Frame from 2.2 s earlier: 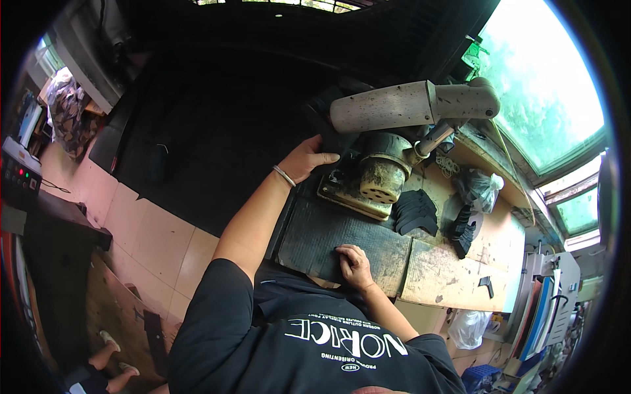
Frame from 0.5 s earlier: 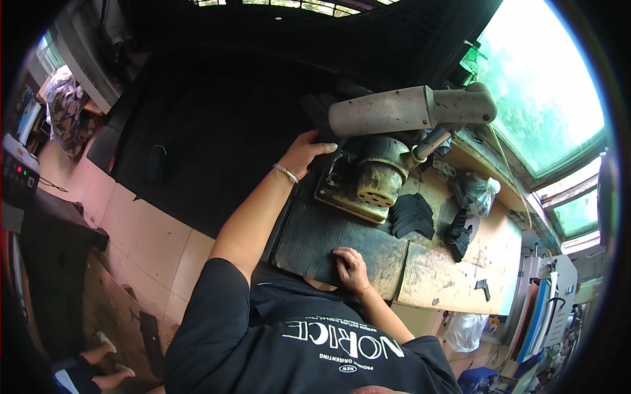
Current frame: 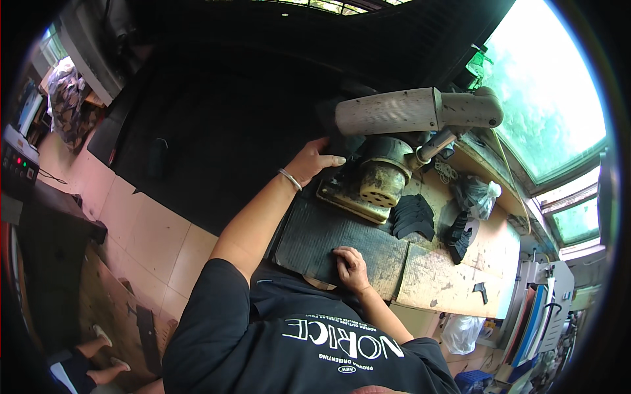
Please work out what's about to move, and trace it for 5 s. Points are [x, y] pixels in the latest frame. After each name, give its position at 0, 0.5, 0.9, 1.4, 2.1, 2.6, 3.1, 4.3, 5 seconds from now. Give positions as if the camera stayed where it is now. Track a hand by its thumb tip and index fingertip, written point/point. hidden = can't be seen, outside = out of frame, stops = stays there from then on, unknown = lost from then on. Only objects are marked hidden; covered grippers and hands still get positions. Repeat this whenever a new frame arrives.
stack of black fabric pieces: [335, 133] [345, 147] [341, 144] [340, 141] [326, 128] [328, 134] [330, 180] [304, 116] [324, 122]
left hand: [342, 162]/[344, 147] [345, 178]/[350, 159] [343, 173]/[348, 156] [344, 171]/[347, 154] [333, 166]/[337, 148] [334, 173]/[340, 153] [336, 216]/[342, 197] [314, 143]/[317, 141] [340, 151]/[345, 143]

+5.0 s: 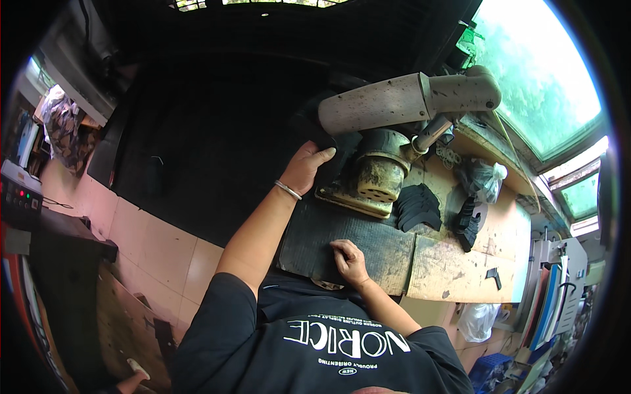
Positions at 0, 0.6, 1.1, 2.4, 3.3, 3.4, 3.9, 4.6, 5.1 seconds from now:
stack of black fabric pieces: [313, 121] [339, 147] [307, 115] [340, 151] [297, 112] [296, 111] [319, 135] [323, 145] [294, 117]
left hand: [332, 149]/[337, 140] [340, 164]/[347, 155] [327, 146]/[334, 140] [345, 167]/[351, 153] [318, 143]/[323, 132] [316, 142]/[321, 131] [331, 160]/[334, 141] [335, 166]/[338, 146] [316, 148]/[320, 137]

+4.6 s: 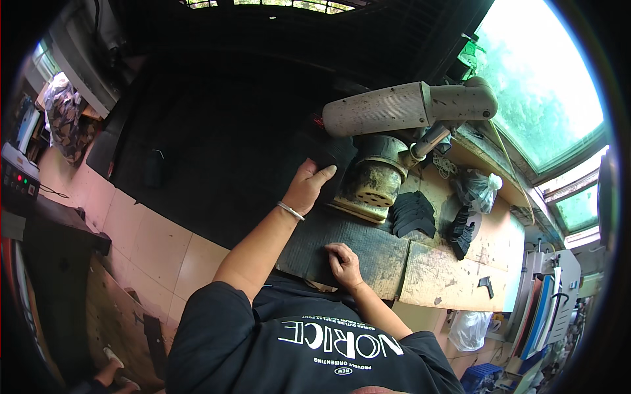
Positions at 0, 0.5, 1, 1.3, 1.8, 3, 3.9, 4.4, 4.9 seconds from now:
stack of black fabric pieces: [323, 148] [297, 119] [318, 143] [328, 156] [314, 137] [322, 157] [294, 133] [304, 149] [312, 160]
left hand: [334, 169]/[338, 150] [317, 150]/[322, 140] [327, 167]/[330, 149] [338, 178]/[343, 161] [324, 165]/[330, 151] [325, 181]/[331, 167] [304, 166]/[312, 153] [307, 180]/[313, 164] [310, 194]/[317, 177]

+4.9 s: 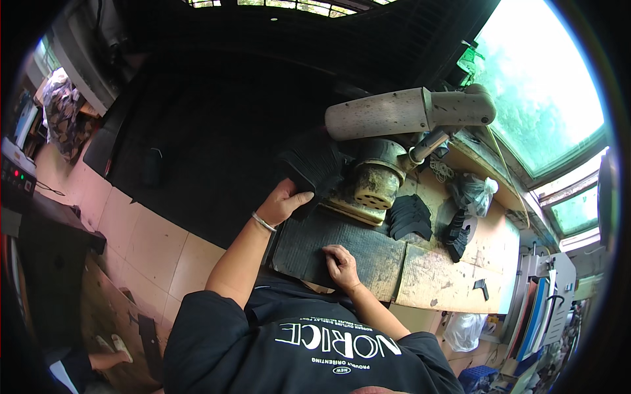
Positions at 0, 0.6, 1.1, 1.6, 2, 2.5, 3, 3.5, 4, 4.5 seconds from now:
stack of black fabric pieces: [313, 162] [296, 133] [291, 119] [310, 148] [317, 177] [307, 169] [312, 138] [314, 140] [314, 146] [312, 150]
left hand: [310, 195]/[317, 179] [302, 165]/[309, 154] [301, 151]/[308, 140] [311, 176]/[318, 164] [314, 209]/[321, 197] [295, 201]/[300, 176] [296, 163]/[303, 134] [298, 163]/[308, 131] [296, 170]/[305, 139] [295, 178]/[305, 144]
right hand: [329, 256]/[326, 250] [329, 256]/[325, 250] [329, 256]/[326, 250] [328, 258]/[325, 252] [332, 213]/[340, 193] [310, 184]/[313, 176] [317, 148]/[308, 137] [319, 148]/[311, 135] [317, 157]/[311, 140] [315, 164]/[310, 146]

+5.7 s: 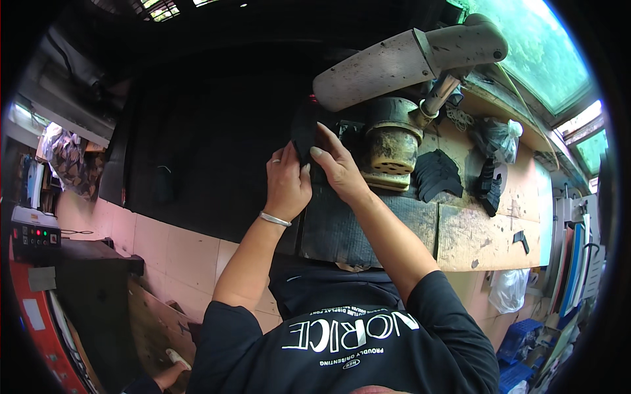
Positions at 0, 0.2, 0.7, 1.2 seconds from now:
stack of black fabric pieces: [305, 130] [302, 131] [309, 126] [316, 122]
left hand: [303, 169]/[302, 139] [303, 169]/[305, 144] [313, 164]/[313, 140] [320, 155]/[319, 132]
right hand: [313, 151]/[313, 124] [309, 152]/[315, 122] [316, 144]/[323, 123] [317, 134]/[332, 119]

